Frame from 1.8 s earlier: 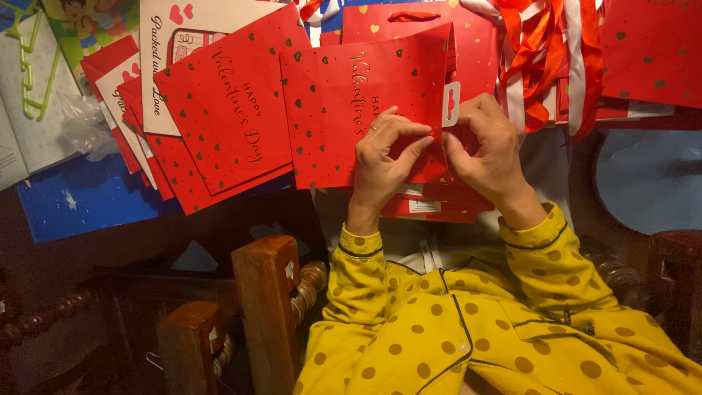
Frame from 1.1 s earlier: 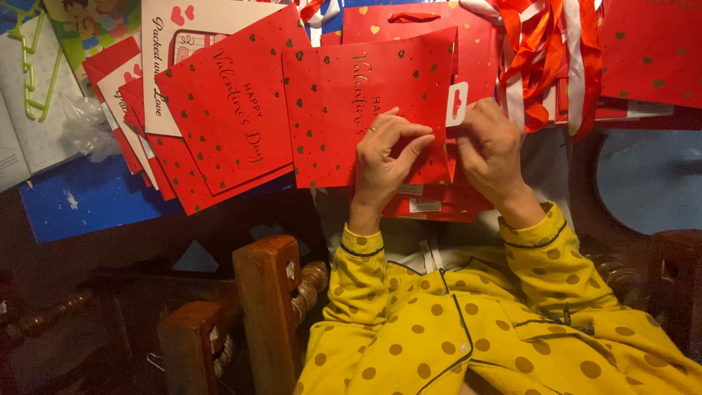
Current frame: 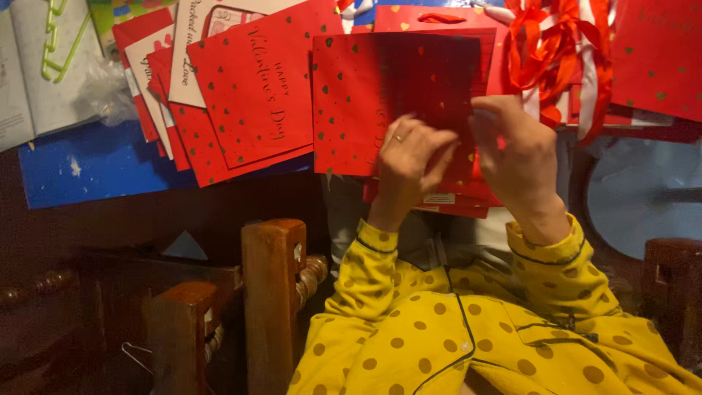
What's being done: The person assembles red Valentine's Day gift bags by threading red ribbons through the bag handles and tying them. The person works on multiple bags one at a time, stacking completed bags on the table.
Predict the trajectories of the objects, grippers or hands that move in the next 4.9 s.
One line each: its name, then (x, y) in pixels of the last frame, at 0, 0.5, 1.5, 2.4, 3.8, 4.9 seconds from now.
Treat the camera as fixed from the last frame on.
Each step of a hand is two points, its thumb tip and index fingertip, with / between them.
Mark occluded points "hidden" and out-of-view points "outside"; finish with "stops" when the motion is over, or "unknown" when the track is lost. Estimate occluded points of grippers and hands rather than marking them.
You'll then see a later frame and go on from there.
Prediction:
red Valentine's gift bag with hearts: (395, 104) (307, 72) (259, 79) stops
red Valentine's gift bag with hearts: (488, 66) (488, 66) (434, 95) (413, 120) (391, 120) (392, 123)
red satin ribbon handle: hidden hidden hidden (455, 129) (449, 119) (433, 124)
left hand: (454, 143)/(452, 133) (420, 147)/(416, 140) (474, 197)/(458, 116) (336, 103)/(289, 57) (449, 115)/(442, 115) (423, 116)/(415, 118)
right hand: (475, 119)/(480, 109) (401, 87)/(399, 46) (477, 83)/(488, 50) (477, 81)/(479, 64) (447, 124)/(451, 109) (468, 114)/(464, 107)

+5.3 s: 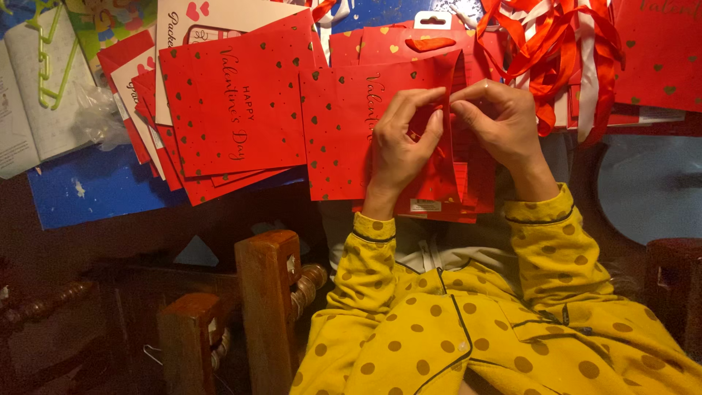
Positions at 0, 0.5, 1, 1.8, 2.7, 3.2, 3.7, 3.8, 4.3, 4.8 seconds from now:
red satin ribbon handle: (439, 123) (441, 119) (430, 120) (429, 111) (429, 117) (427, 116) (430, 119) (430, 119) (430, 119) (447, 135)
left hand: (439, 113)/(435, 87) (436, 114)/(438, 96) (420, 104)/(415, 99) (405, 104)/(401, 101) (440, 106)/(430, 78) (422, 96)/(416, 92) (428, 102)/(420, 102) (428, 103)/(419, 103) (437, 108)/(427, 109) (449, 130)/(439, 128)
right hand: (456, 105)/(456, 101) (459, 99)/(458, 95) (455, 103)/(451, 96) (487, 111)/(481, 99) (453, 110)/(451, 85) (449, 111)/(446, 88) (451, 113)/(445, 98) (451, 116)/(443, 100) (462, 113)/(451, 107) (491, 112)/(474, 129)

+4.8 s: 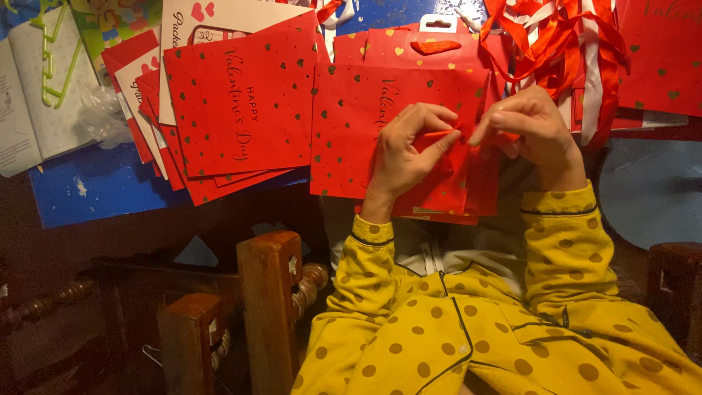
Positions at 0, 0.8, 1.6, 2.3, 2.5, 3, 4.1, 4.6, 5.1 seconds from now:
red Valentine's gift bag with hearts: (395, 136) (387, 134) (387, 135) (386, 135) (386, 134) (387, 134) (387, 134) (386, 134) (380, 113)
red satin ribbon handle: (450, 137) (423, 121) (413, 114) (420, 126) (422, 123) (423, 127) (399, 119) (406, 100) (398, 79)
left hand: (452, 132)/(441, 130) (428, 108)/(418, 96) (422, 110)/(421, 97) (434, 109)/(425, 109) (442, 114)/(430, 103) (444, 114)/(436, 108) (416, 104)/(399, 93) (448, 167)/(438, 157) (432, 120)/(430, 114)
right hand: (493, 115)/(476, 132) (460, 119)/(463, 103) (460, 115)/(461, 107) (460, 115)/(461, 107) (459, 117)/(460, 106) (460, 117)/(462, 110) (459, 111)/(464, 100) (460, 105)/(461, 99) (454, 128)/(447, 99)

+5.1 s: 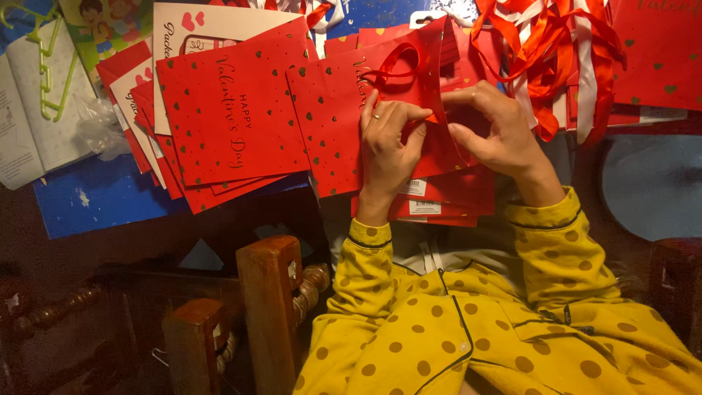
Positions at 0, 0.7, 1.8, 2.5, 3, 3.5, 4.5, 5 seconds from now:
red satin ribbon handle: (393, 79) (393, 78) (400, 89) (442, 122) (453, 124) (451, 143) (465, 132) (470, 143)
left hand: (428, 120)/(426, 114) (439, 128)/(430, 122) (445, 129)/(433, 128) (444, 130)/(430, 129) (450, 139)/(424, 130) (439, 134)/(428, 131) stops
right hand: (450, 127)/(443, 97) (451, 127)/(445, 103) (468, 95)/(463, 91) (464, 131)/(452, 95) (448, 142)/(442, 116) (453, 114)/(452, 111) (466, 105)/(469, 106) (447, 141)/(447, 118)

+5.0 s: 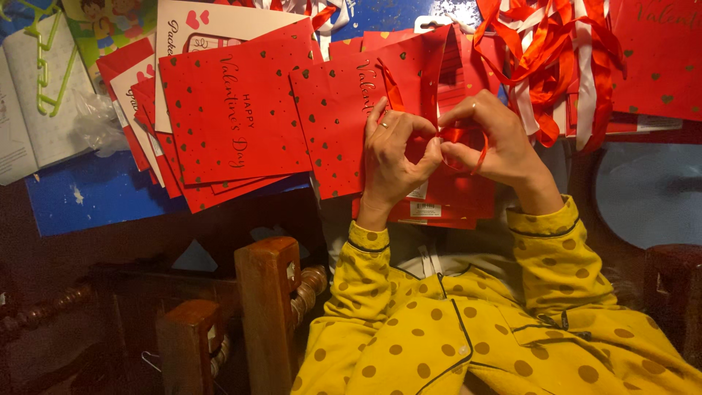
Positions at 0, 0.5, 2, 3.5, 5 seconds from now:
red Valentine's gift bag with hearts: (375, 115) (375, 115) (378, 115) (384, 112) (349, 101)
red satin ribbon handle: (469, 148) (477, 142) (480, 142) (508, 129) hidden
left hand: (437, 138)/(428, 132) (437, 139)/(428, 135) (439, 140)/(436, 133) (450, 140)/(436, 132) (387, 161)/(347, 152)
right hand: (447, 146)/(448, 122) (457, 135)/(461, 115) (456, 129)/(460, 123) (480, 96)/(471, 94) (463, 114)/(447, 108)

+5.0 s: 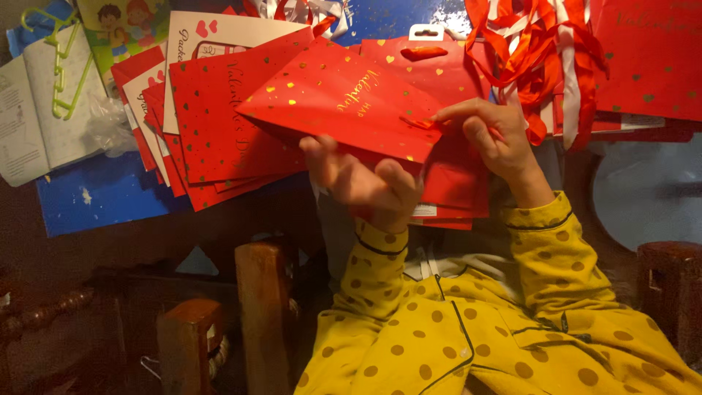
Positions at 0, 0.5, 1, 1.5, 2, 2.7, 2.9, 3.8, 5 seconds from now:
red Valentine's gift bag with hearts: (349, 104) (502, 57) (471, 59) (451, 58) (439, 76) (415, 96) (416, 98) (409, 95) (420, 94)
red satin ribbon handle: hidden hidden (500, 179) (507, 176) (506, 177) (497, 172) (487, 169) hidden hidden
red satin ribbon handle: (418, 122) (488, 101) (491, 98) (496, 94) (500, 91) (461, 91) (462, 94) (462, 101) (421, 112)
left hand: (384, 161)/(345, 150) (478, 126)/(475, 92) (492, 136)/(491, 119) (487, 134)/(483, 117) (495, 122)/(482, 86) (457, 95)/(451, 95) (449, 102)/(445, 101) (454, 111)/(454, 108) (402, 109)/(410, 114)
right hand: (459, 119)/(444, 113) (481, 117)/(479, 98) (520, 105)/(518, 89) (504, 113)/(495, 94) (531, 90)/(497, 103) (485, 101)/(499, 68) (494, 81)/(507, 74) (465, 101)/(466, 90) (470, 104)/(481, 114)

